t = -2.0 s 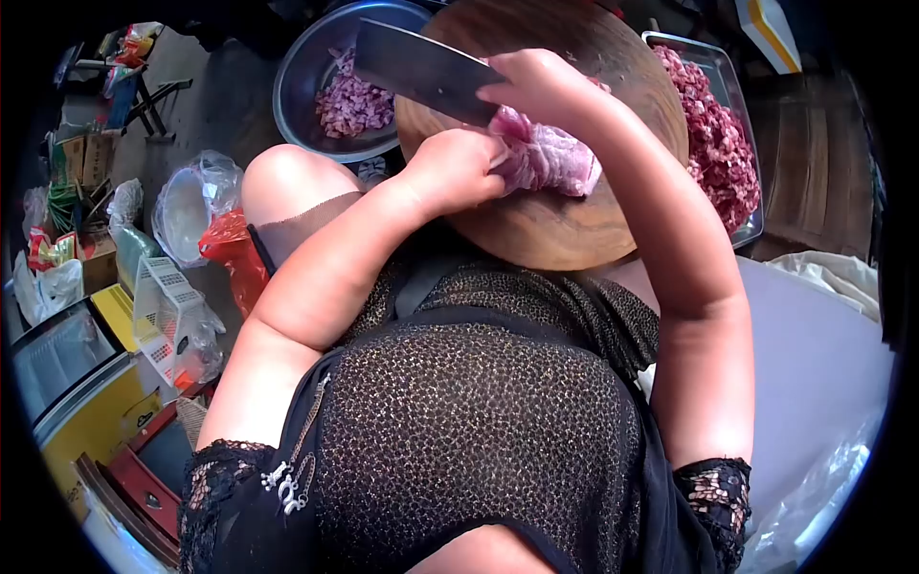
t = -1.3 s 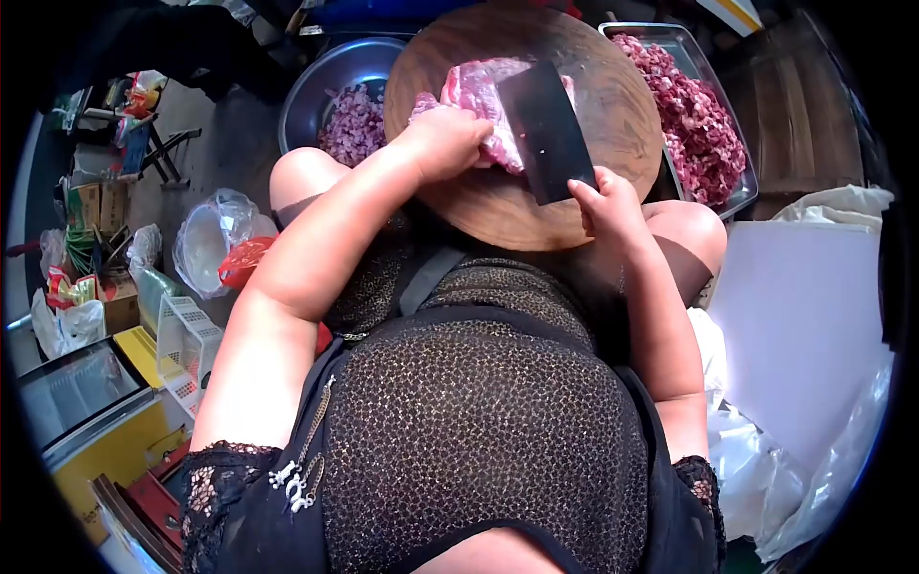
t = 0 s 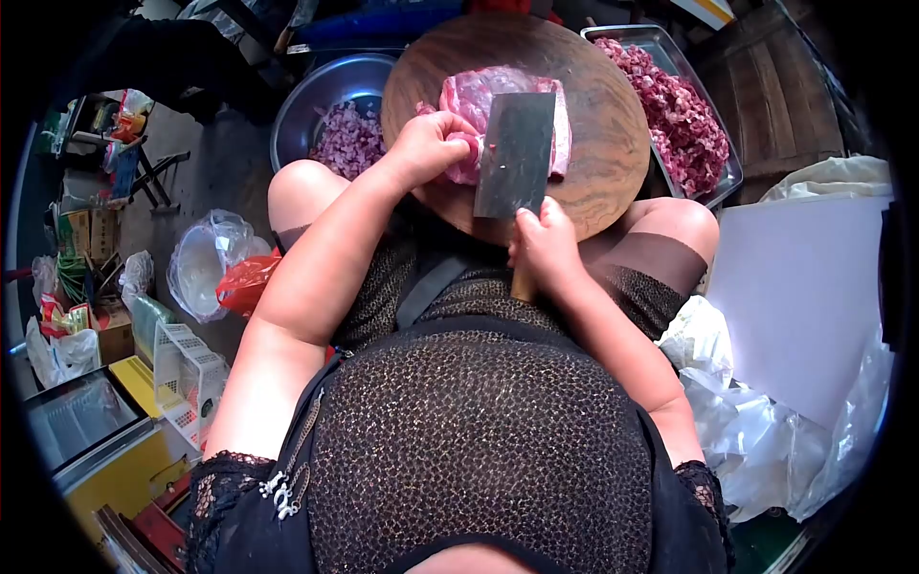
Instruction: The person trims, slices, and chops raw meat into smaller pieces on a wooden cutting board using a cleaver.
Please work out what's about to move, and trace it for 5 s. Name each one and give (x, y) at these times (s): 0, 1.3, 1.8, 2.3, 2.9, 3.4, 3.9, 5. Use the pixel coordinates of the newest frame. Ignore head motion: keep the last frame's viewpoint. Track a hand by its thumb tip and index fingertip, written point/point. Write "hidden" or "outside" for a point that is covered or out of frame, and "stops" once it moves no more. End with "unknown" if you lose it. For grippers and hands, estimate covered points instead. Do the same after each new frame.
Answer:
cleaver with wooden handle: (517, 161) (501, 162) (453, 100) (467, 165) (484, 183) (618, 146) (602, 150) (588, 99)
large slab of raw meat: (488, 121) (481, 117) (506, 123) (504, 124) (512, 121) (512, 121) (541, 122) (520, 120)
small dark red meat trimming: hidden hidden hidden (423, 142) (347, 97) (534, 19) (528, 28) (528, 28)
left hand: (466, 142)/(474, 135) (446, 152)/(439, 134) (445, 162)/(440, 147) (432, 158)/(423, 147) (356, 50)/(338, 67) (510, 21)/(468, 9) (521, 97)/(524, 82) (523, 101)/(519, 83)
right hand: (517, 207)/(518, 211) (514, 210)/(509, 209) (468, 148)/(466, 151) (489, 213)/(492, 215) (519, 228)/(515, 220) (625, 191)/(623, 192) (602, 185)/(603, 186) (614, 157)/(611, 140)

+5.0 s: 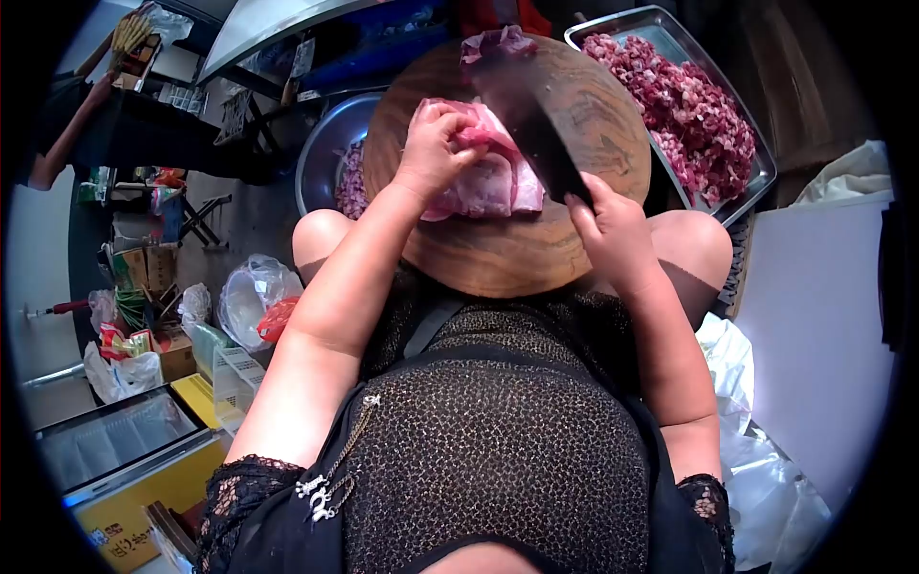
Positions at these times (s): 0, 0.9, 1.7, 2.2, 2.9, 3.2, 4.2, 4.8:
cleaver with wooden handle: (534, 136) (500, 113) (578, 135) (571, 160) (579, 157) (572, 127) (486, 74) (509, 137)
left hand: (481, 146)/(472, 127) (483, 145)/(479, 134) (436, 152)/(400, 115) (447, 197)/(430, 166) (474, 126)/(467, 105) (465, 139)/(454, 122) (464, 135)/(448, 137) (458, 143)/(447, 140)
right hand: (572, 201)/(571, 179) (540, 160)/(545, 152) (589, 182)/(595, 192) (578, 190)/(587, 199) (579, 202)/(583, 200) (582, 195)/(577, 186) (504, 106)/(512, 113) (539, 184)/(548, 180)

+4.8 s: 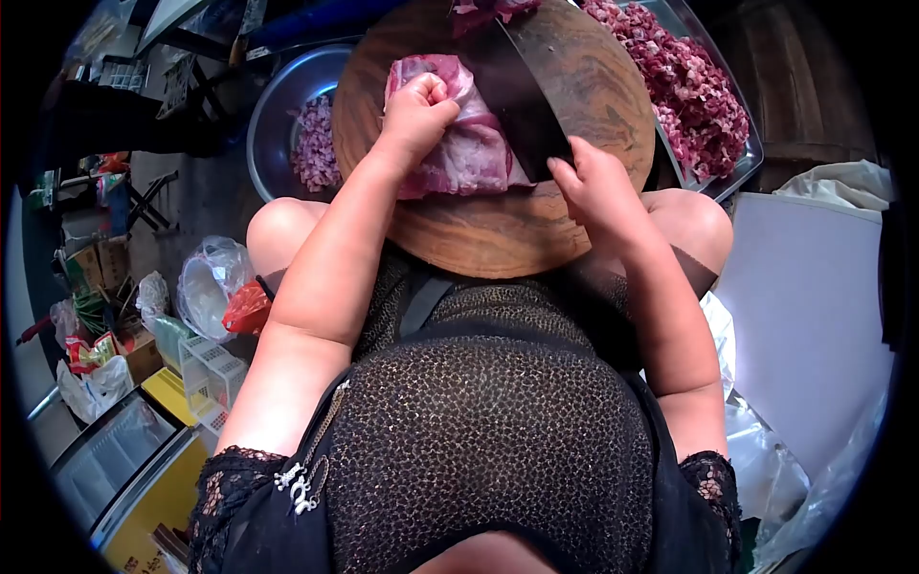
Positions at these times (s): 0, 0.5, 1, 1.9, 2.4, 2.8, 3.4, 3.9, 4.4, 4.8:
cleaver with wooden handle: (518, 105) (518, 34) (549, 153) (493, 126) (539, 100) (522, 198) (516, 163) (522, 175) (500, 167) (514, 154)
large slab of raw meat: (459, 133) (468, 127) (472, 138) (431, 121) (454, 117) (445, 116) (438, 99) (440, 109) (433, 110) (434, 119)
left hand: (453, 107)/(441, 104) (432, 99)/(422, 60) (478, 165)/(484, 149) (461, 159)/(465, 152) (465, 182)/(473, 157) (450, 173)/(453, 161) (464, 170)/(469, 141) (448, 151)/(425, 139) (483, 114)/(460, 67) (426, 71)/(411, 47)
right hand: (553, 161)/(559, 156) (530, 62)/(537, 64) (564, 206)/(562, 207) (517, 187)/(528, 181) (559, 167)/(565, 168) (541, 261)/(543, 258) (536, 209)/(540, 206) (536, 229)/(535, 230) (494, 216)/(497, 220) (519, 209)/(521, 208)

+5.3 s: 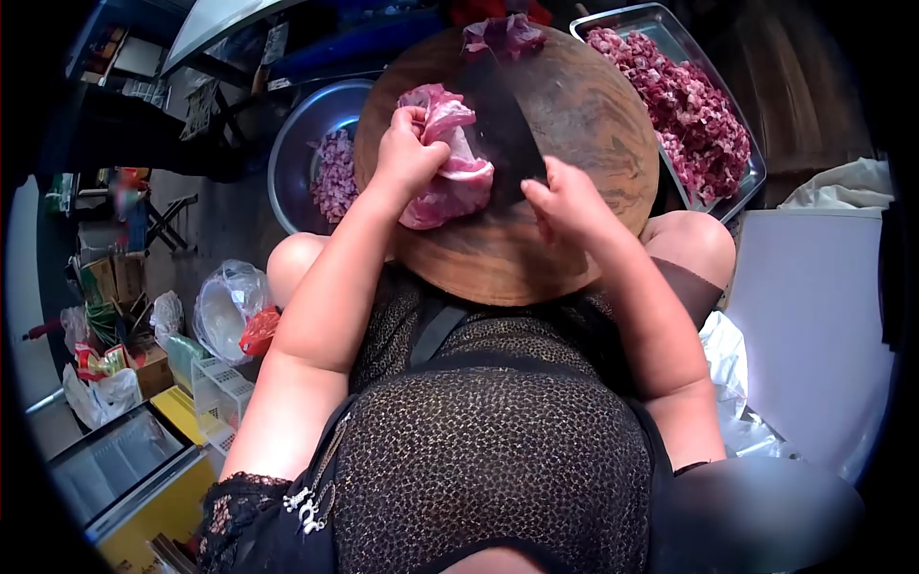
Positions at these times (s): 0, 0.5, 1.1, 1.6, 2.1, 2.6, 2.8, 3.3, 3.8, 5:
cleaver with wooden handle: (503, 132) (513, 47) (492, 194) (505, 195) (462, 128) (489, 168) (471, 124) (543, 118) (537, 161) (480, 120)
left hand: (442, 145)/(423, 116) (424, 149)/(413, 121) (461, 153)/(427, 122) (423, 143)/(430, 130) (429, 143)/(426, 117) (436, 148)/(439, 123) (434, 150)/(433, 123) (433, 158)/(443, 121) (431, 172)/(431, 142) (429, 128)/(413, 111)
right hand: (527, 181)/(525, 180) (525, 90)/(532, 90) (503, 261)/(516, 253) (524, 252)/(520, 248) (494, 189)/(502, 186) (506, 224)/(515, 225) (495, 181)/(499, 186) (565, 166)/(565, 169) (560, 219)/(558, 218) (516, 183)/(525, 184)

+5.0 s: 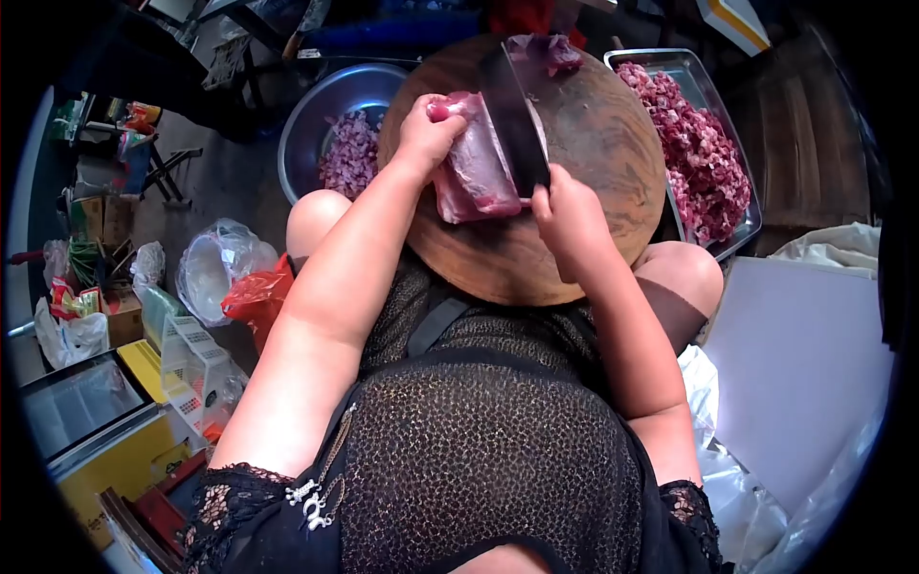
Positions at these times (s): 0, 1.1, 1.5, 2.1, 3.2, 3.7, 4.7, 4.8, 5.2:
cleaver with wooden handle: (515, 123) (513, 157) (513, 130) (533, 160) (552, 237) (483, 136) (481, 122) (468, 105) (446, 41)
large slab of raw meat: (481, 158) (476, 162) (463, 152) (468, 147) (473, 154) (460, 158) (462, 162) (458, 160) (469, 158)
left hand: (461, 122)/(448, 104) (449, 135)/(441, 118) (424, 124)/(415, 107) (458, 209)/(483, 184) (431, 181)/(437, 176) (445, 220)/(449, 204) (437, 127)/(425, 121) (438, 127)/(428, 121) (421, 142)/(418, 132)
right hand: (538, 188)/(545, 191) (533, 214)/(543, 215) (538, 170)/(546, 174) (550, 215)/(558, 219) (583, 284)/(592, 283) (504, 189)/(510, 195) (519, 174)/(533, 173) (506, 157)/(521, 155) (472, 85)/(483, 90)

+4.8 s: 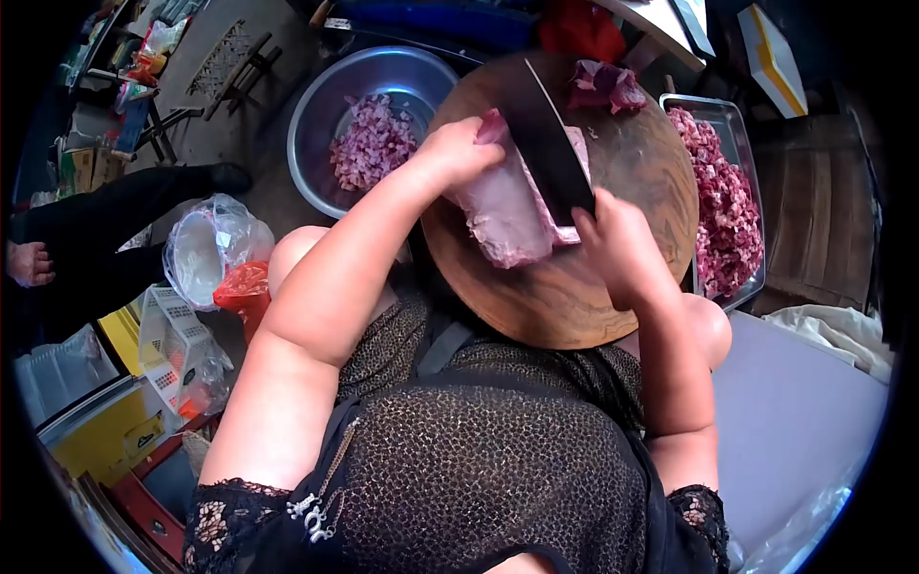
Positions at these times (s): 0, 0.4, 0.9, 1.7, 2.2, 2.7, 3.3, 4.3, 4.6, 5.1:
cleaver with wooden handle: (546, 142) (537, 63) (526, 148) (577, 203) (539, 205) (583, 171) (543, 170) (588, 222) (686, 246) (628, 267)
large slab of raw meat: (513, 192) (519, 188) (510, 196) (496, 193) (502, 187) (502, 197) (489, 189) (543, 183) (581, 209) (562, 210)
left hand: (500, 154)/(483, 139) (473, 163)/(466, 146) (477, 171)/(470, 155) (492, 254)/(512, 218) (481, 232)/(498, 222) (457, 221)/(448, 214) (433, 232)/(430, 215) (534, 206)/(541, 184) (584, 254)/(603, 239) (529, 252)/(554, 226)
right hand: (577, 212)/(589, 211) (557, 123)/(562, 128) (567, 211)/(580, 211) (595, 279)/(604, 279) (565, 267)/(574, 266) (584, 224)/(587, 233) (548, 228)/(552, 224) (570, 252)/(576, 258) (658, 267)/(658, 276) (632, 327)/(634, 321)

